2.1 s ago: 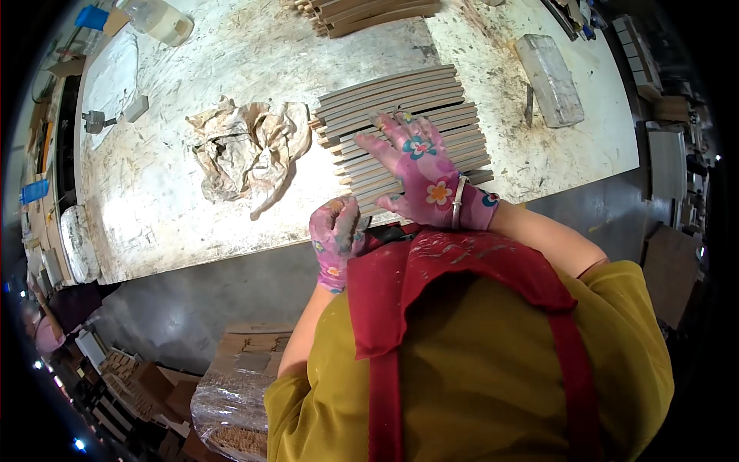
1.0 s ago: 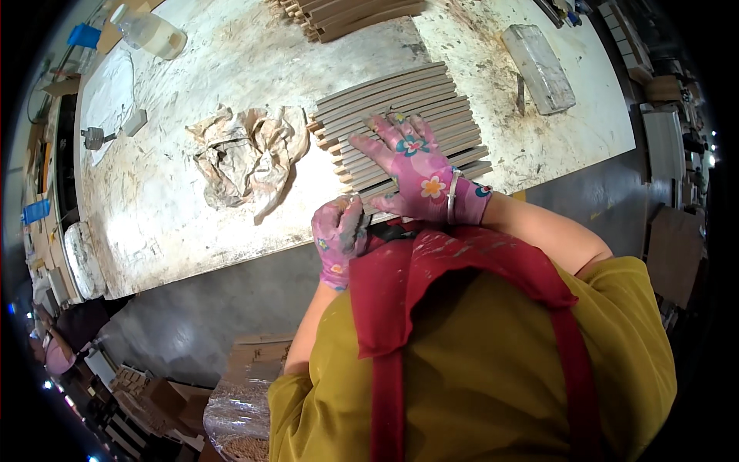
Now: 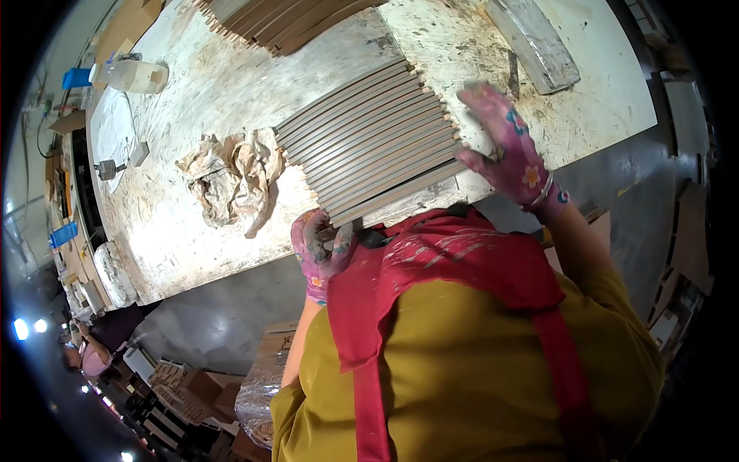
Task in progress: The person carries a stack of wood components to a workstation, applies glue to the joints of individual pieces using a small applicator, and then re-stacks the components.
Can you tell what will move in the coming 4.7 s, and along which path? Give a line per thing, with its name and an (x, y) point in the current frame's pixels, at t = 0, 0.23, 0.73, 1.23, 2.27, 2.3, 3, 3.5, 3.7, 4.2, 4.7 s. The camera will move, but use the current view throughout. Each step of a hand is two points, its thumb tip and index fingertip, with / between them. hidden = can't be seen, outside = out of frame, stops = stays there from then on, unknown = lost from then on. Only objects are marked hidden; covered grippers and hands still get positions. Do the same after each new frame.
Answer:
single curved wooden slat: (398, 193) (400, 192) (401, 194) (370, 231) (445, 178) (446, 178) (450, 181) (365, 221) (361, 223) (360, 224) (367, 218)
left hand: (346, 227)/(327, 214) (343, 232)/(326, 219) (351, 236)/(333, 221) (354, 245)/(351, 224) (368, 233)/(350, 214) (368, 233)/(349, 214) (354, 233)/(349, 215) (352, 239)/(347, 213) (353, 239)/(344, 212) (351, 235)/(345, 212) (347, 237)/(345, 213)
right hand: (458, 153)/(463, 98) (472, 192)/(474, 162) (468, 194)/(456, 183) (382, 229)/(365, 210) (360, 235)/(360, 223) (362, 233)/(362, 222) (361, 232)/(363, 216) (369, 219)/(370, 211) (359, 225)/(361, 215) (360, 226)/(366, 216) (377, 214)/(379, 206)

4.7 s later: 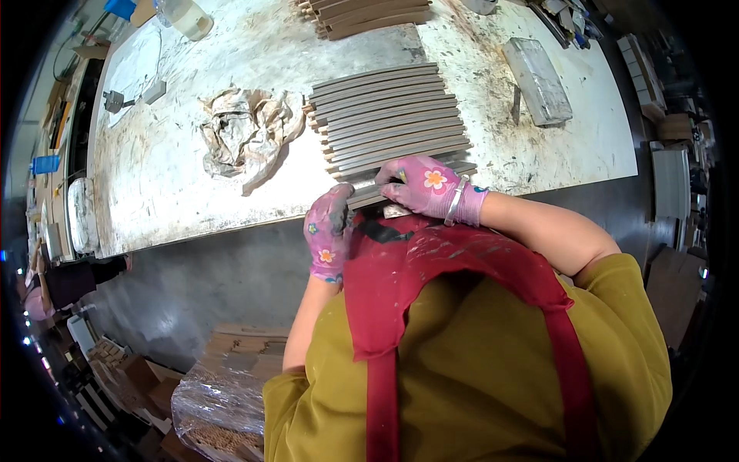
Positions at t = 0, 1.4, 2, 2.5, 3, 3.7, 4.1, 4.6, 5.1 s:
stack of curved wooden slats: (388, 118) (382, 131) (387, 133) (387, 133) (387, 133) (387, 133) (387, 133) (381, 123) (383, 109)
single curved wooden slat: (369, 196) (401, 179) hidden hidden hidden hidden hidden hidden hidden
bundle of curved wooden slats: hidden outside outside (347, 6) (358, 19) (365, 62) (368, 77) (368, 98) (369, 89)
left hand: (343, 216)/(349, 188) (330, 206)/(313, 183) (319, 104)/(303, 82) outside (303, 20)/(300, 16) (318, 43)/(291, 13) (311, 58)/(303, 35) (295, 67)/(298, 60) (315, 56)/(309, 46)
right hand: (383, 190)/(384, 186) (465, 175)/(471, 144) (438, 76)/(435, 61) outside outside (415, 39)/(423, 9) (426, 40)/(416, 24) (424, 39)/(414, 38) (421, 38)/(418, 23)

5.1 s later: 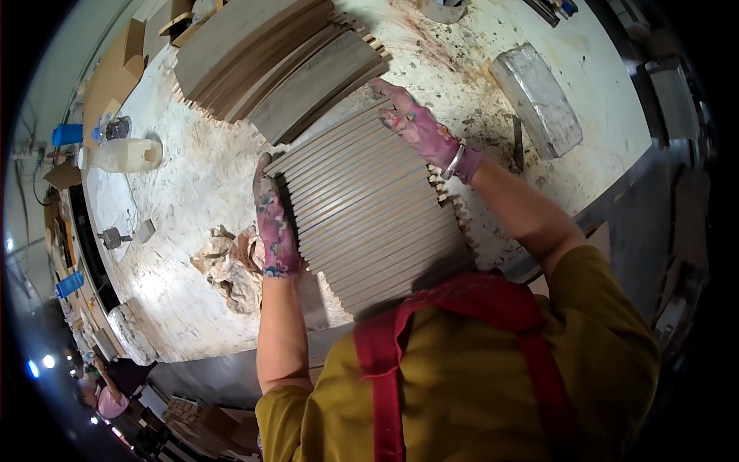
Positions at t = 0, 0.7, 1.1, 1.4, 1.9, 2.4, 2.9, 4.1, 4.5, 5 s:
stack of curved wooden slats: (369, 210) (371, 211) (367, 213) (369, 215) (370, 207) (368, 216) (373, 222) (367, 208) (373, 214) (412, 260)
bundle of curved wooden slats: (349, 164) (349, 163) (347, 161) (350, 163) (353, 159) (336, 161) (334, 155) (344, 164) (351, 166) (398, 187)
left hand: (275, 176)/(265, 156) (277, 175)/(272, 158) (258, 199)/(269, 159) (250, 195)/(266, 166) (310, 240)/(304, 241) (259, 266)/(234, 234) (382, 327)/(329, 310) (262, 202)/(252, 175) (272, 193)/(267, 173) (331, 208)/(330, 170)
right hand: (385, 114)/(376, 80) (377, 113)/(376, 69) (375, 116)/(363, 83) (388, 124)/(386, 87) (382, 136)/(378, 87) (373, 133)/(380, 83) (374, 125)/(378, 75) (421, 114)/(392, 80) (416, 126)/(387, 99) (486, 171)/(478, 145)

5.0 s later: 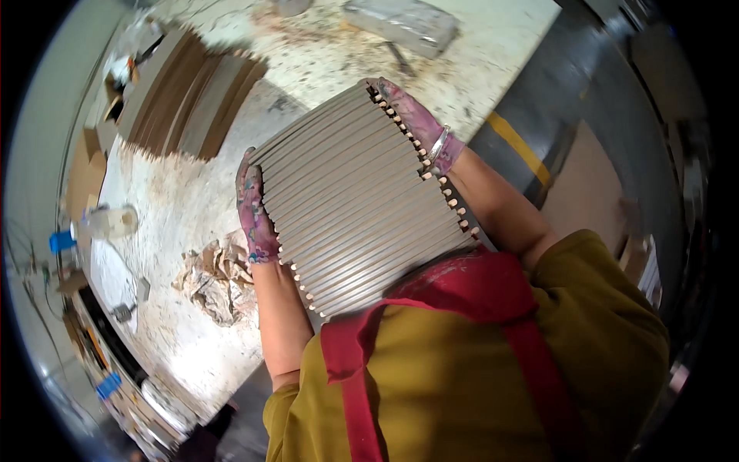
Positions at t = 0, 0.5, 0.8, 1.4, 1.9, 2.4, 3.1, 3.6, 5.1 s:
stack of curved wooden slats: (356, 202) (465, 246) (501, 273) (541, 241) (572, 190) (593, 158) (615, 161) (629, 189) (659, 243)
left hand: (252, 175)/(247, 151) (449, 151)/(457, 142) (524, 203)/(515, 199) (559, 185)/(545, 181) (591, 152)/(579, 153) (606, 128)/(598, 132) (629, 145)/(620, 145) (640, 185)/(633, 188) (664, 214)/(658, 214)
right hand: (386, 94)/(372, 81) (540, 217)/(533, 200) (557, 268)/(545, 258) (580, 246)/(565, 244) (596, 208)/(585, 204) (612, 180)/(602, 177) (628, 193)/(618, 189) (635, 225)/(626, 219) (664, 254)/(658, 251)

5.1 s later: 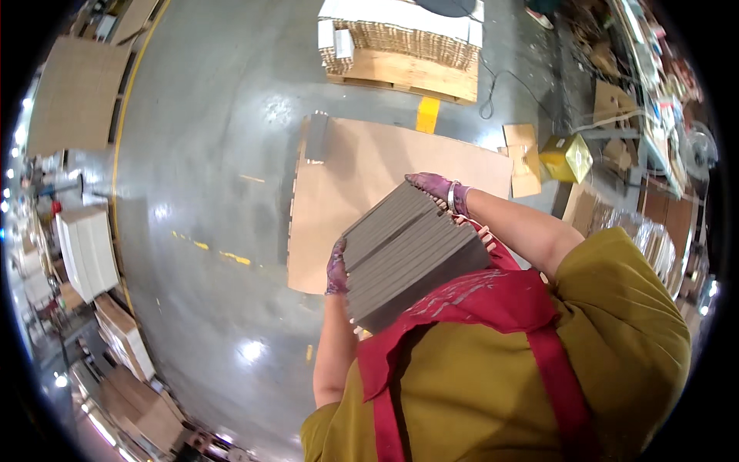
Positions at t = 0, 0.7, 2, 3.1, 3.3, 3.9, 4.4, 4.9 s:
stack of curved wooden slats: (410, 254) (374, 208) (372, 160) (362, 151) (360, 148) (349, 145) (326, 122) (326, 122)
left hand: (338, 246)/(343, 236) (330, 239)/(337, 229) (347, 197)/(350, 191) (344, 181)/(347, 175) (343, 178)/(346, 172) (331, 176)/(335, 170) (322, 151)/(306, 149) (343, 150)/(322, 133)
right hand: (405, 176)/(404, 188) (354, 145)/(366, 164) (352, 131)/(358, 136) (356, 130)/(352, 129) (353, 128)/(351, 128) (343, 121)/(345, 125) (330, 100)/(331, 100) (329, 120)/(307, 121)

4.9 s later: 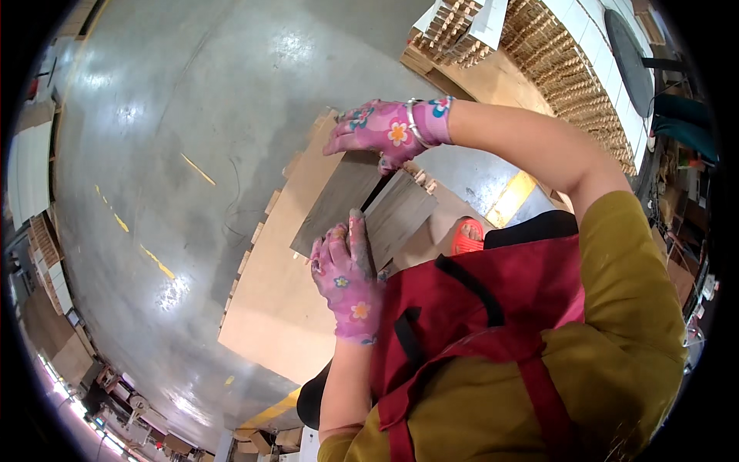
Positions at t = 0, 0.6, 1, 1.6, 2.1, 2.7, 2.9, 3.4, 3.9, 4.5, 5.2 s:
pair of wooden slats with dowels: (337, 202) (327, 207) (393, 41) (409, 66) (433, 107) (436, 96) (395, 128) (346, 288) (324, 274) (315, 452) hidden
few wooden slats with dowels: (390, 225) (379, 258) (301, 215) (349, 197) (344, 200) (344, 200) (344, 200) (344, 200) (344, 200) (344, 200) hidden
left hand: (383, 265)/(355, 216) (372, 303)/(333, 260) (306, 263)/(263, 221) (324, 228)/(318, 179) (381, 277)/(358, 245) (374, 270)/(363, 241) (365, 273)/(340, 241) (320, 308)/(315, 259) (333, 299)/(281, 281) (328, 453)/(320, 433) unknown
right hand: (382, 172)/(329, 150) (384, 176)/(335, 157) (440, 104)/(432, 54) (462, 126)/(452, 88) (476, 168)/(447, 133) (443, 188)/(470, 131) (439, 216)/(462, 145) (413, 280)/(398, 225) (407, 247)/(393, 238) (271, 461)/(260, 421) unknown

